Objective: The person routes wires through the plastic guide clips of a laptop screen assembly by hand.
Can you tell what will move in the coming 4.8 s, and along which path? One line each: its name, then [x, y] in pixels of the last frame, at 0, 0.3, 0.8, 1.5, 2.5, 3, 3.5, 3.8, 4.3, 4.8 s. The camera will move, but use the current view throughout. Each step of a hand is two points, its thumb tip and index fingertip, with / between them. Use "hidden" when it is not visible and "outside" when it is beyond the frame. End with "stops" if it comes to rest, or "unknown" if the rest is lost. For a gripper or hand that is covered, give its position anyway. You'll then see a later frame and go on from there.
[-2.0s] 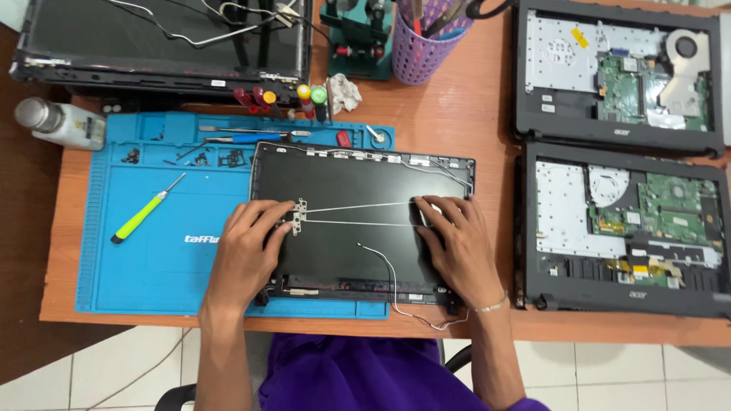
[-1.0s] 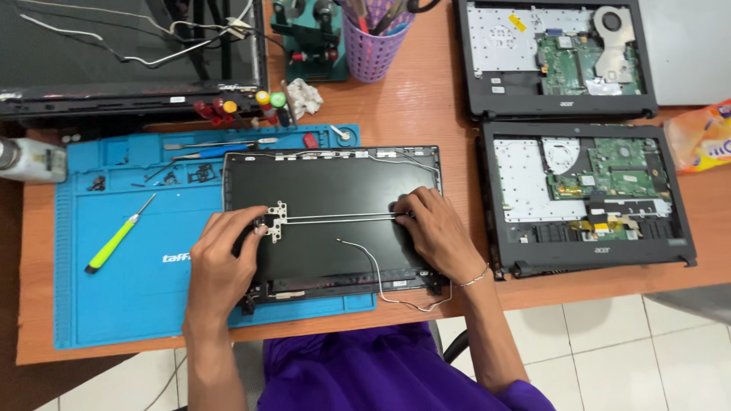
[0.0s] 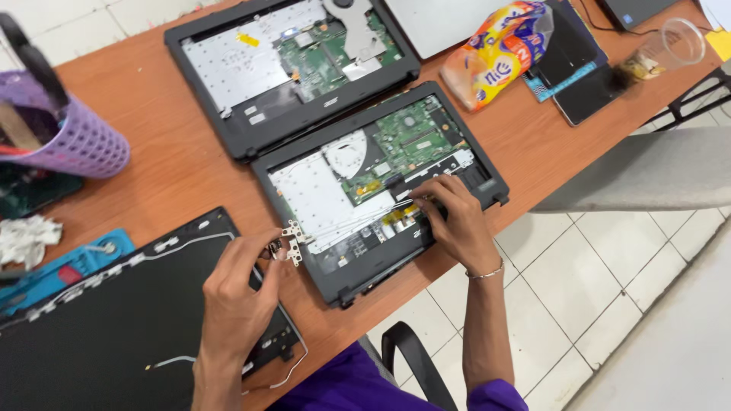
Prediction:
pair of metal laptop hinge brackets: [347, 224] [352, 212] [358, 206] [410, 203] stops
open Acer laptop chassis with black bezel: [379, 192] [379, 192] [379, 192] [410, 177] [411, 181] [411, 184] [409, 181] [405, 179] [415, 193] [415, 193]
left hand: [283, 254]/[275, 232] [298, 249]/[289, 227] [304, 248]/[294, 220] [329, 231]/[319, 212] [326, 244]/[319, 225] [323, 243]/[311, 225] [329, 243]/[313, 223] [329, 243]/[313, 224] [314, 245]/[299, 218] [221, 263]/[223, 286]
right hand: [420, 201]/[416, 194] [417, 185]/[415, 178] [420, 187]/[418, 175] [502, 156]/[513, 154] [505, 151]/[509, 151] [506, 147]/[508, 149] [506, 149]/[509, 149] [501, 144]/[502, 148] [495, 150]/[514, 137] [371, 209]/[374, 212]

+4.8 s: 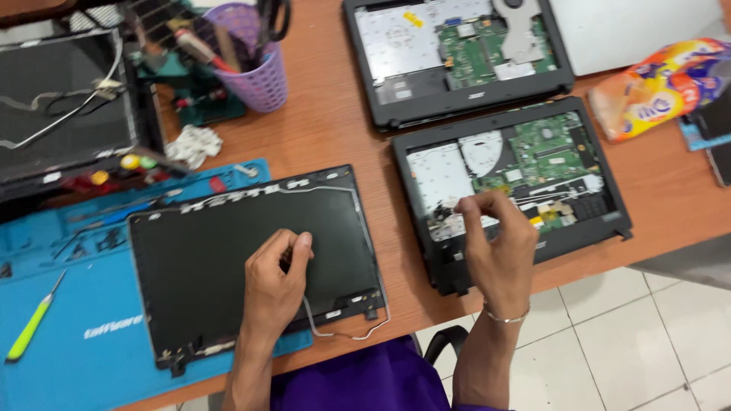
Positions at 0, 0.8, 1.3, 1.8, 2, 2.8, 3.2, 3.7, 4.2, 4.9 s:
left hand: [308, 234]/[304, 256] [179, 275]/[174, 265] [175, 240]/[165, 214] [179, 217]/[178, 212] [182, 221]/[177, 215] [197, 217]/[192, 206] [199, 211]/[193, 207] [201, 209]/[195, 207] [191, 219]/[200, 207] [184, 217]/[193, 203]
right hand: [466, 199]/[467, 203] [308, 211]/[305, 187] [226, 216]/[214, 192] [232, 202]/[228, 193] [231, 201]/[229, 192] [231, 196]/[227, 191] [232, 199]/[225, 194] [236, 203]/[228, 193] [239, 201]/[225, 201] [244, 200]/[223, 203]

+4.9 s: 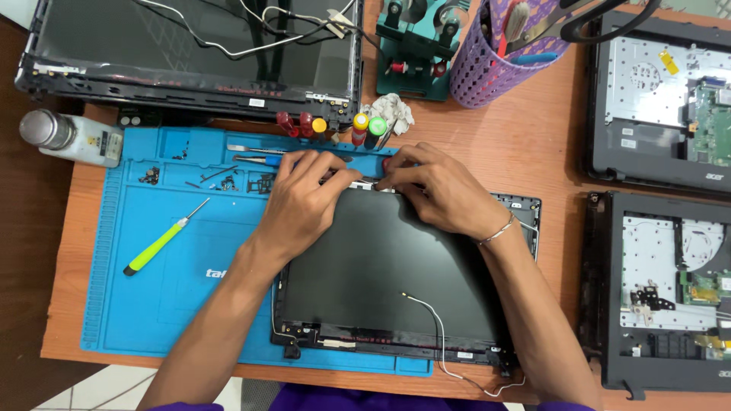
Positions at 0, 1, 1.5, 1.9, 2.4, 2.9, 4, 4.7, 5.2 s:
left hand: [335, 187]/[354, 176] [353, 187]/[357, 183] [352, 185]/[356, 180] [344, 192]/[360, 190] [346, 181]/[348, 174] [353, 185]/[354, 182] [352, 187]/[363, 175] stops
right hand: [401, 193]/[381, 188] [399, 192]/[384, 183] [412, 196]/[376, 187] [412, 197]/[376, 186] [411, 200]/[374, 188] [420, 200]/[375, 190] [421, 197]/[374, 184] [403, 187]/[381, 177] [406, 190]/[380, 178]

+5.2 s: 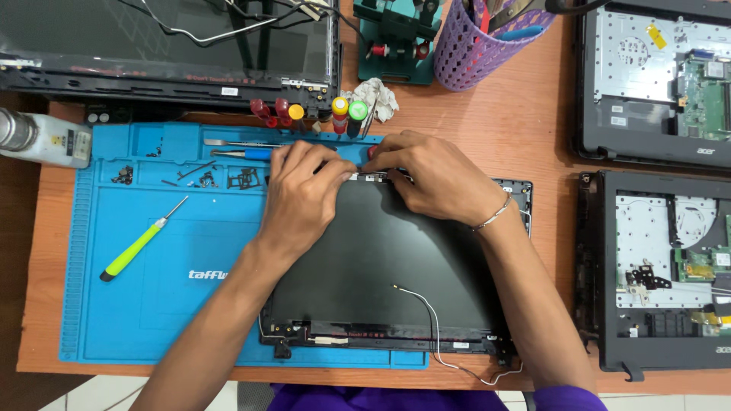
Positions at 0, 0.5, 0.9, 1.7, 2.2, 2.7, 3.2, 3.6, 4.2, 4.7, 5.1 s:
left hand: [344, 177]/[350, 170] [348, 174]/[348, 171] [353, 172]/[350, 169] [348, 171]/[349, 166] [328, 178]/[349, 170] [325, 184]/[345, 174] [339, 178]/[345, 173] [332, 180]/[344, 171] [333, 178]/[340, 181] [320, 178]/[338, 167] [322, 173]/[333, 167]
right hand: [396, 179]/[368, 168] [395, 178]/[368, 170] [399, 181]/[363, 176] [401, 184]/[367, 181] [401, 181]/[362, 176] [404, 180]/[362, 176] [382, 182]/[368, 169] [383, 182]/[368, 175] [397, 183]/[363, 177] [394, 184]/[361, 176] [412, 176]/[374, 171]

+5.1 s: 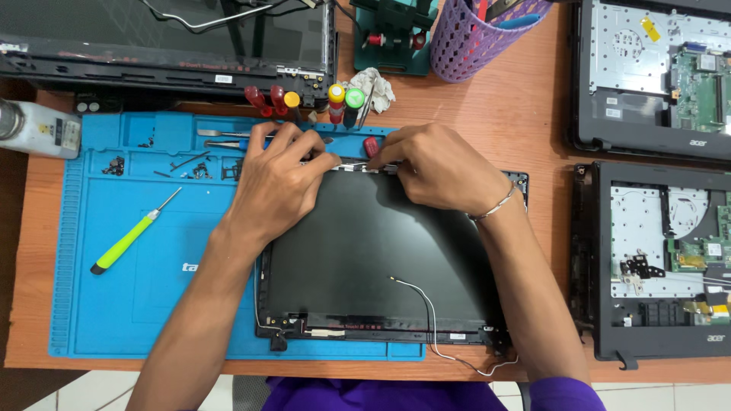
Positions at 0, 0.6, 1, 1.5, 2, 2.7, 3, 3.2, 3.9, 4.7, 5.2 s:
thin white antenna wire: [351, 162] [347, 163] [341, 162] [335, 159] [326, 162] [326, 162] [327, 162] [330, 164] [335, 164] [332, 163] [314, 159]
left hand: [321, 168]/[332, 162] [318, 168]/[330, 160] [316, 165]/[326, 156] [312, 161]/[320, 153] [298, 166]/[310, 158] [298, 174]/[311, 168] [305, 175]/[313, 170] [305, 178]/[319, 170] [301, 171]/[320, 163] [324, 161]/[311, 152] [301, 154]/[294, 148]
right hand: [411, 170]/[373, 165] [412, 168]/[377, 166] [403, 178]/[367, 170] [395, 181]/[353, 169] [393, 185]/[355, 171] [387, 190]/[342, 173] [390, 187]/[340, 173] [391, 187]/[342, 173] [400, 174]/[378, 171] [379, 188]/[346, 174] [373, 187]/[334, 172]

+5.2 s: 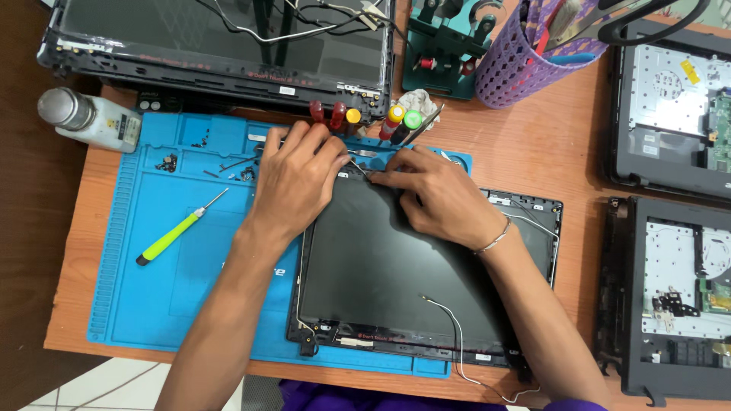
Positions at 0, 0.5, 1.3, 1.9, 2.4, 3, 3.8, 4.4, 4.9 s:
thin white antenna wire: [356, 166] [357, 168] [356, 166] [353, 166] [344, 165] [337, 168] [334, 161] [330, 160] [325, 162]
left hand: [345, 160]/[339, 154] [336, 172]/[342, 164] [328, 174]/[344, 162] [321, 170]/[339, 161] [322, 167]/[333, 157] [325, 168]/[328, 163] [311, 157]/[325, 150] [307, 162]/[325, 154] [316, 156]/[323, 138]
right hand: [409, 197]/[373, 180] [410, 199]/[371, 178] [399, 204]/[362, 173] [398, 208]/[360, 171] [397, 207]/[356, 169] [392, 204]/[349, 166] [392, 201]/[347, 163] [384, 196]/[340, 164] [382, 197]/[338, 163]

